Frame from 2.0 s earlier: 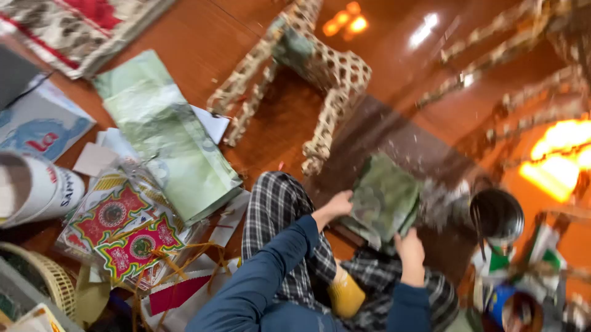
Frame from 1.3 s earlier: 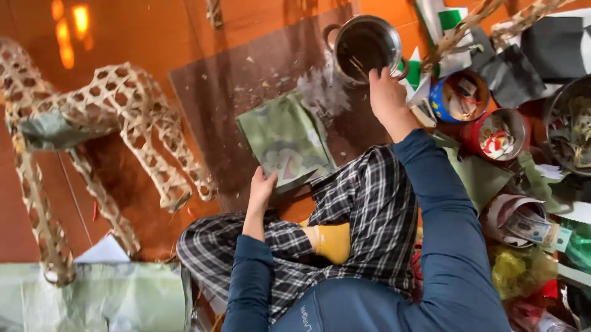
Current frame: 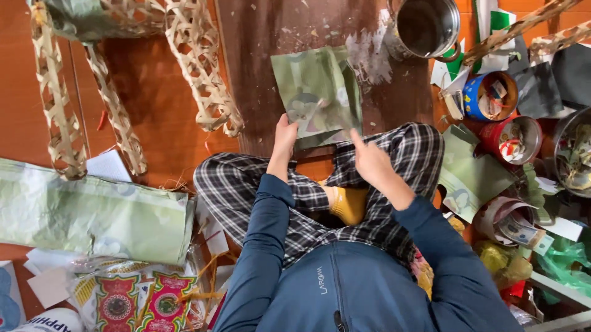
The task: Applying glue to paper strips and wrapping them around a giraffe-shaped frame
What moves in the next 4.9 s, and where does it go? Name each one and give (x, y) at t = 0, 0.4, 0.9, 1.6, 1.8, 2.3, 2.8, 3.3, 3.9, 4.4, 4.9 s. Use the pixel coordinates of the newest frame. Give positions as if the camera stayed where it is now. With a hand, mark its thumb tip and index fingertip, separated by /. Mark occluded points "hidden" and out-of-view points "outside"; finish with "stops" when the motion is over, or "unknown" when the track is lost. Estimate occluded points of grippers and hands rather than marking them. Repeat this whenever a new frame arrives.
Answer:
green printed paper sheet: (312, 92) (309, 91) (308, 96) (306, 93) (304, 91) (302, 90) (309, 94) (305, 95) (304, 96) (306, 98) (308, 79)
thin wooden glue stick: (344, 113) (293, 85) (323, 144) (343, 71) (348, 134) (333, 70) (418, 41) (354, 78) (293, 107) (339, 106) (424, 3)
thin wooden glue stick: (346, 113) (296, 84) (327, 143) (348, 71) (353, 132) (337, 68) (421, 41) (358, 76) (297, 105) (344, 105) (426, 2)
left hand: (298, 127)/(296, 113) (297, 123)/(288, 119) (287, 120)/(288, 117) (289, 112)/(285, 113) (288, 110)/(284, 109) (285, 114)/(277, 114) (286, 118)/(291, 116) (291, 119)/(285, 115) (285, 118)/(283, 122) (290, 122)/(289, 122) (294, 96)/(296, 102)
right hand: (358, 150)/(352, 130) (312, 119)/(302, 98) (346, 184)/(337, 163) (357, 113)/(355, 91) (365, 174)/(362, 150) (341, 104)/(337, 84) (422, 67)/(424, 72) (365, 107)/(358, 99) (310, 146)/(306, 119) (353, 143)/(353, 122) (428, 33)/(430, 44)

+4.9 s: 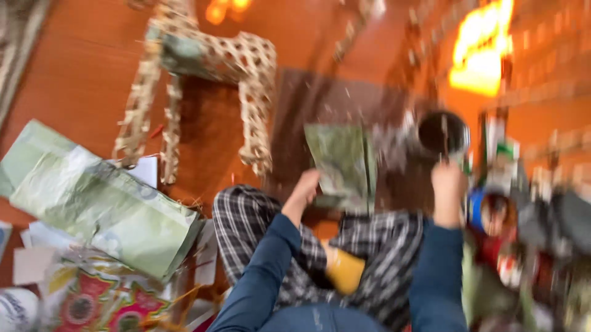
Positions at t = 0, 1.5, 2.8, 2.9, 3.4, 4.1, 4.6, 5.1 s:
woven bamboo giraffe frame: (212, 60) (229, 90) (258, 106) (258, 106) (258, 106) (258, 106) (254, 110) (263, 111)
green printed paper sheet: (337, 161) (388, 214) (327, 157) (325, 159) (322, 163) (308, 138) (314, 144) (318, 156)
thin wooden glue stick: (445, 140) (436, 153) stops
thin wooden glue stick: (447, 140) (439, 152) stops
left hand: (322, 171)/(321, 176) (300, 137)/(297, 141) (294, 131)/(297, 149) (300, 142)/(301, 149) (303, 154)/(307, 145) (295, 150)/(296, 133) (318, 148)/(301, 140) (322, 152)/(321, 156)
right hand: (444, 162)/(444, 170) (436, 210)/(416, 207) (324, 108)/(333, 108) (324, 107)/(334, 107) (332, 108)/(328, 95) (304, 138)/(329, 116) (320, 146)/(318, 147) (319, 175)/(325, 175)

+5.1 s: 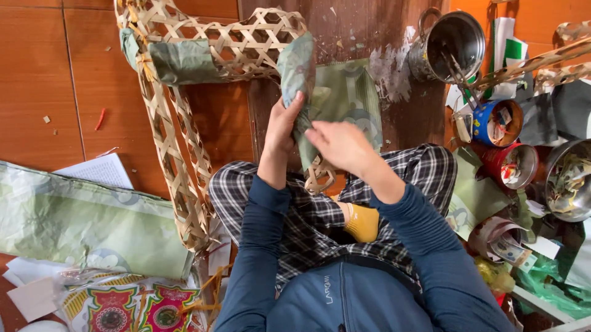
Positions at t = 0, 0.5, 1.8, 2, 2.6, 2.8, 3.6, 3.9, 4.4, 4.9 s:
woven bamboo giraffe frame: (211, 53) (210, 51) (207, 22) (198, 27) (188, 30) (186, 35) (182, 38) (190, 45) (203, 57) (153, 12)
green printed paper sheet: (298, 97) (297, 98) (290, 84) (282, 85) (280, 83) (281, 85) (275, 87) (276, 92) (270, 77) (220, 38)
thin wooden glue stick: (459, 76) (459, 76) (469, 45) (438, 73) (361, 115) (339, 115) (379, 99) (399, 125) (399, 124) (411, 127)
left hand: (301, 89)/(301, 93) (297, 94)/(302, 94) (276, 76)/(291, 76) (261, 65)/(278, 80) (267, 67)/(276, 78) (267, 72)/(275, 80) (262, 85)/(274, 86) (261, 85)/(285, 81) (284, 86)/(248, 57) (226, 39)/(187, 12)
right hand: (307, 126)/(312, 119) (335, 85)/(325, 99) (458, 87)/(465, 67) (416, 107)/(423, 93) (358, 152)/(356, 159) (346, 149)/(338, 130) (387, 138)/(381, 123) (398, 151)/(394, 135) (395, 145)/(389, 131) (400, 145)/(393, 133)

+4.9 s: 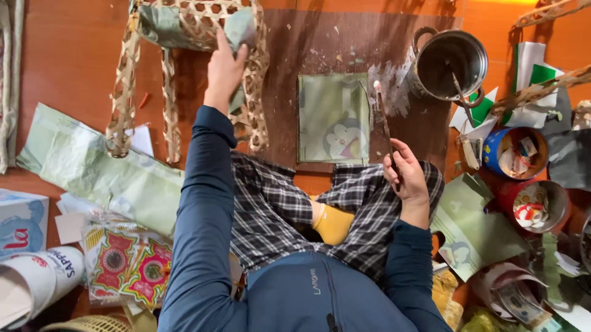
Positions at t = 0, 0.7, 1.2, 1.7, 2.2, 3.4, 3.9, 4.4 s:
green printed paper sheet: (239, 46) (222, 54) stops
green printed paper sheet: (333, 118) (333, 118) (333, 118) (333, 118) (347, 112) (340, 111) stops
thin wooden glue stick: (384, 122) (386, 116) (492, 70) (442, 95) (431, 94) (313, 157) (354, 122) (363, 105)
thin wooden glue stick: (463, 98) (463, 98) (496, 72) (445, 96) (440, 94) (320, 156) (360, 122) (368, 104)
left hand: (244, 47)/(218, 27) (293, 103)/(290, 92) (332, 149)/(312, 137) (320, 141)/(313, 141) (315, 139)/(313, 133) (311, 128)/(316, 131) (313, 130)/(312, 130) (312, 132)/(309, 132)
right hand: (397, 151)/(392, 138) (396, 151)/(395, 139) (486, 100)/(492, 99) (427, 128)/(445, 112) (428, 122)/(425, 117) (327, 198)/(331, 173) (359, 156)/(366, 140) (373, 138)/(376, 119)

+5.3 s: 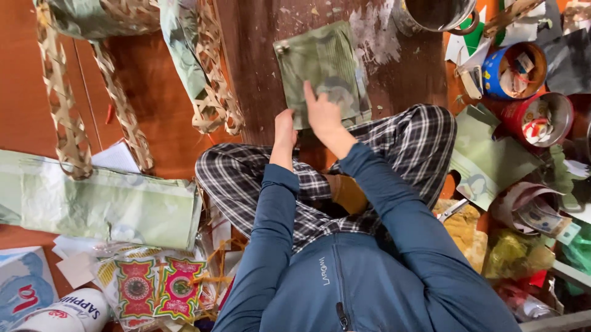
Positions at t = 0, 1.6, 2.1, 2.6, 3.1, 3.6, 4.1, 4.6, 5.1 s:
woven bamboo giraffe frame: (120, 18) (120, 18) outside outside (207, 18) (197, 32) (194, 9) stops
green printed paper sheet: (183, 48) (183, 48) (183, 48) outside outside outside outside outside outside
green printed paper sheet: (317, 74) (357, 13) (405, 45) (398, 84) (332, 181) (281, 121) (254, 80) (263, 88) (247, 83)
thin wooden glue stick: (294, 70) hidden (434, 12) stops
thin wooden glue stick: (297, 68) hidden (439, 9) stops
left hand: (294, 106)/(289, 108) (284, 73)/(275, 61) (63, 95)/(79, 95) outside (311, 108)/(271, 93) (238, 116)/(212, 90) (205, 59)/(174, 41) (219, 55)/(204, 32) (211, 58)/(184, 53)
right hand: (316, 97)/(309, 78) (380, 46)/(382, 43) (414, 96)/(421, 96) (389, 134)/(385, 135) (386, 186)/(363, 198) (228, 77)/(182, 55) (201, 32)/(164, 8) (237, 84)/(227, 52) (239, 86)/(235, 68)

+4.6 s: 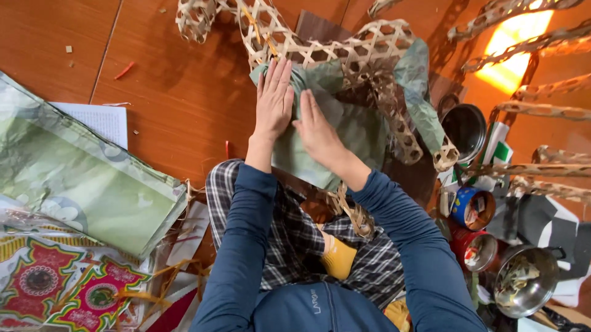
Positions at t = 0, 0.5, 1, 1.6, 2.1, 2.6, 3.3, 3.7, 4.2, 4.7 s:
woven bamboo giraffe frame: (332, 66) (337, 66) (348, 69) (349, 69) (336, 65) (331, 53) (340, 48) (407, 8) outside (263, 5)
green printed paper sheet: (418, 92) (420, 95) (427, 104) (420, 108) (414, 105) (407, 81) (422, 81) (340, 90) (208, 104) (215, 106)
green printed paper sheet: (305, 134) (295, 123) (294, 109) (292, 124) (286, 120) (290, 100) (300, 87) (433, 72) (295, 50) (285, 59)
thin wooden glue stick: (460, 163) (460, 163) (460, 163) (460, 163) (460, 163) (460, 163) (460, 163) (460, 163) (460, 163) (449, 145)
thin wooden glue stick: (463, 163) (463, 163) (463, 163) (463, 163) (463, 163) (463, 163) (463, 163) (463, 163) (463, 163) (463, 150)
left hand: (291, 88)/(291, 62) (288, 90)/(264, 68) (306, 97)/(276, 73) (287, 100)/(258, 76) (284, 90)/(254, 73) (297, 123)/(310, 135) (298, 122)/(289, 114) (286, 197)/(314, 146) (300, 66)/(292, 44) (309, 125)/(310, 120)
right hand: (293, 122)/(302, 92) (295, 126)/(297, 106) (317, 156)/(318, 117) (334, 144)/(296, 144) (314, 129)/(297, 124) (299, 115)/(301, 116) (294, 106)/(300, 82) (409, 129)/(453, 79) (426, 144)/(426, 148) (432, 166)/(439, 160)

